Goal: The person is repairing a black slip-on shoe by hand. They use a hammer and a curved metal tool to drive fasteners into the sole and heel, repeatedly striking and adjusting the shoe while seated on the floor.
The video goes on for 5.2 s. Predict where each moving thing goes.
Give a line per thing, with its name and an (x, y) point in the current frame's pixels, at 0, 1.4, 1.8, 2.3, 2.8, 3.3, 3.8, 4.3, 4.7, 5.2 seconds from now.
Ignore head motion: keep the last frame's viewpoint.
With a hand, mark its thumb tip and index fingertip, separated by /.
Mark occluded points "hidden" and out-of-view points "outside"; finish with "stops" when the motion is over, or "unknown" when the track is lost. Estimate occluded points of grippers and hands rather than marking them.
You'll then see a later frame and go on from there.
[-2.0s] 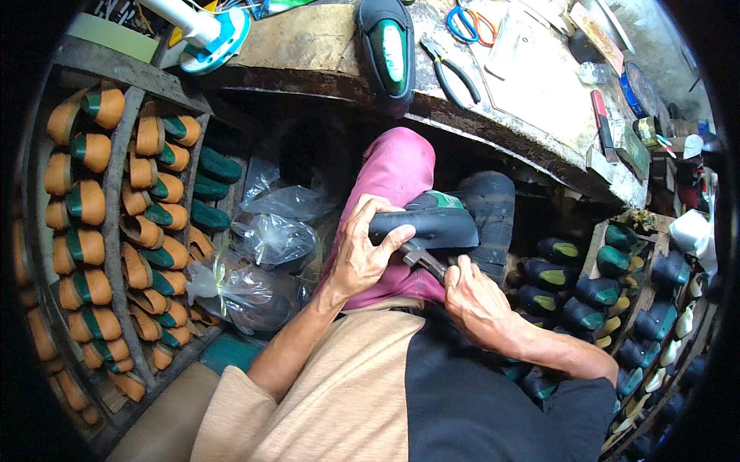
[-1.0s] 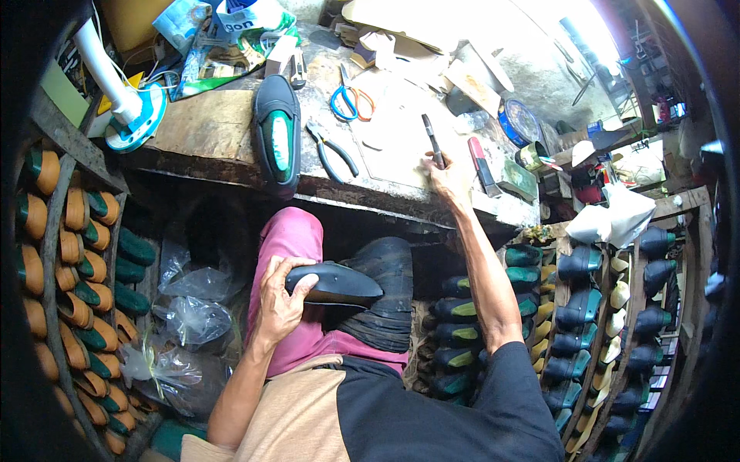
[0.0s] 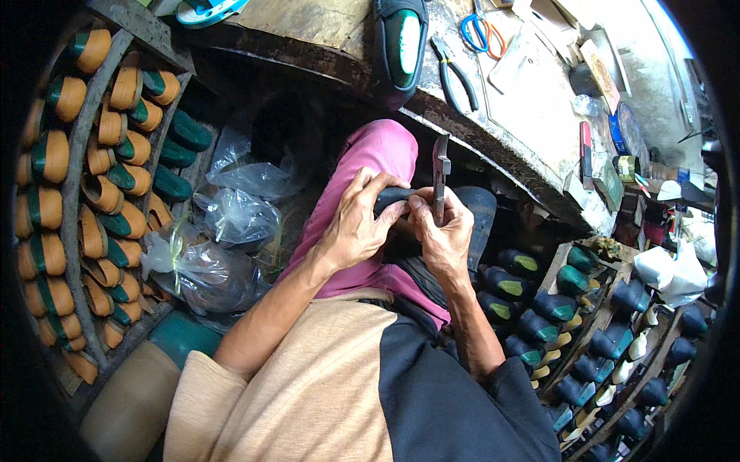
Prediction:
black slip-on shoe on a green last: (400, 203) (412, 214) (411, 214) (398, 211) (395, 231) (400, 237) (409, 219) (412, 232) (412, 240) (414, 246)
metal lasting pliers with hammer head: (439, 185) (442, 229) (473, 234) (414, 218) (474, 274) (438, 268) (460, 260) (415, 283) (406, 275) (399, 274)
left hand: (398, 205)/(400, 185) (400, 207)/(397, 188) (395, 209)/(394, 188) (392, 212)/(391, 185) (374, 254)/(370, 180) (389, 270)/(379, 186) (393, 206)/(392, 167) (386, 238)/(392, 194) (380, 238)/(381, 210) (381, 233)/(379, 212)
right hand: (412, 198)/(411, 197) (415, 258)/(455, 211) (432, 263)/(486, 226) (398, 252)/(426, 209) (457, 306)/(493, 254) (440, 310)/(450, 250) (455, 293)/(470, 270) (410, 309)/(404, 322) (401, 298)/(394, 307) (405, 299)/(415, 296)

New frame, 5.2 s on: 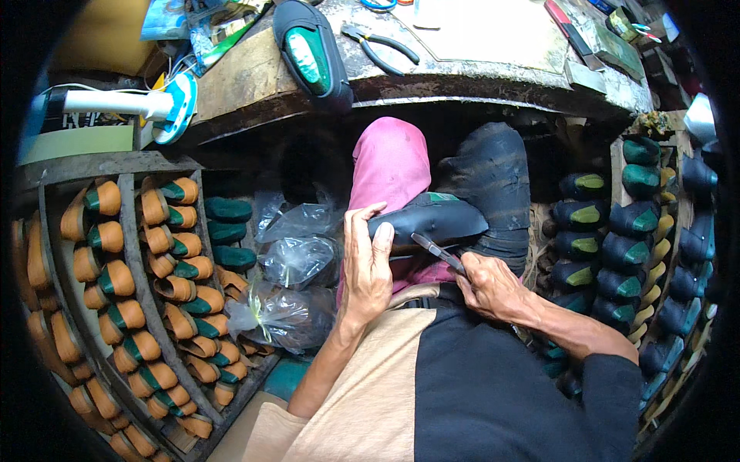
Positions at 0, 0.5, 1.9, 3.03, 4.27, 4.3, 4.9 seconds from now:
black slip-on shoe on a green last: (428, 223) (432, 224) (431, 217) (406, 209) (438, 212) (439, 212) (420, 219)
metal lasting pliers with hammer head: (442, 254) (447, 265) (509, 84) (439, 175) (418, 229) (419, 224) (433, 217)
left hand: (385, 227)/(381, 206) (423, 248)/(398, 219) (415, 217)/(385, 212) (413, 213)/(382, 209) (405, 217)/(377, 214) (404, 218)/(378, 215) (407, 223)/(382, 206)
right hand: (456, 276)/(466, 270) (459, 274)/(466, 269) (509, 116)/(524, 109) (421, 204)/(423, 206) (435, 260)/(435, 211) (433, 259)/(428, 212) (443, 255)/(437, 210)

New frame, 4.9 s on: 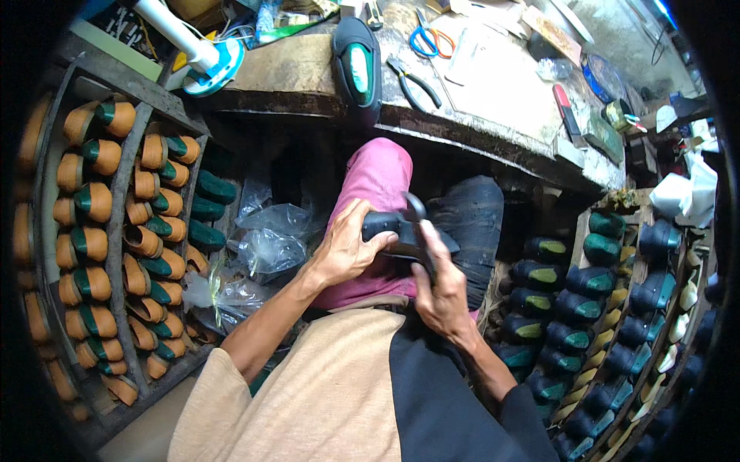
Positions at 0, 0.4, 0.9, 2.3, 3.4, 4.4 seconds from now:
black slip-on shoe on a green last: (406, 234) (446, 222) (442, 227) (446, 216) (440, 223) (451, 217)
metal lasting pliers with hammer head: (420, 233) (478, 280) (487, 287) (489, 217) (479, 224) (479, 228)
left hand: (394, 235)/(376, 216) (466, 198)/(444, 162) (458, 216)/(443, 178) (453, 227)/(441, 188) (447, 236)/(443, 191) (454, 239)/(452, 185)
right hand: (419, 269)/(426, 227) (469, 307)/(482, 294) (466, 305)/(469, 315) (484, 238)/(491, 248) (482, 239)/(493, 239) (490, 233)/(498, 220)

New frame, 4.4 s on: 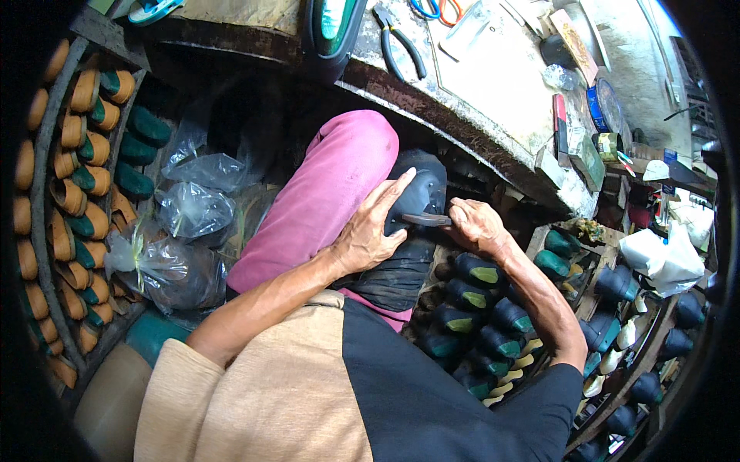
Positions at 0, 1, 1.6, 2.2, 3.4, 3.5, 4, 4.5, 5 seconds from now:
black slip-on shoe on a green last: (404, 208) (380, 233) (354, 236) (353, 216) (405, 198) (408, 200) (409, 218) (393, 231) (384, 231)
metal lasting pliers with hammer head: (431, 221) (422, 229) (489, 243) (469, 186) (465, 169) (466, 171) (449, 173) (449, 211) (517, 203)
left hand: (401, 232)/(413, 171) (415, 201)/(401, 173) (434, 237)/(424, 209) (429, 211)/(410, 189) (416, 199)/(414, 166) stops
right hand: (442, 229)/(454, 217) (410, 238)/(421, 250) (475, 274)/(478, 287) (465, 208)/(480, 225) (435, 178)/(434, 190) (436, 180)/(436, 192) (421, 185)/(424, 197) (428, 218)/(420, 230) (489, 209)/(479, 214)

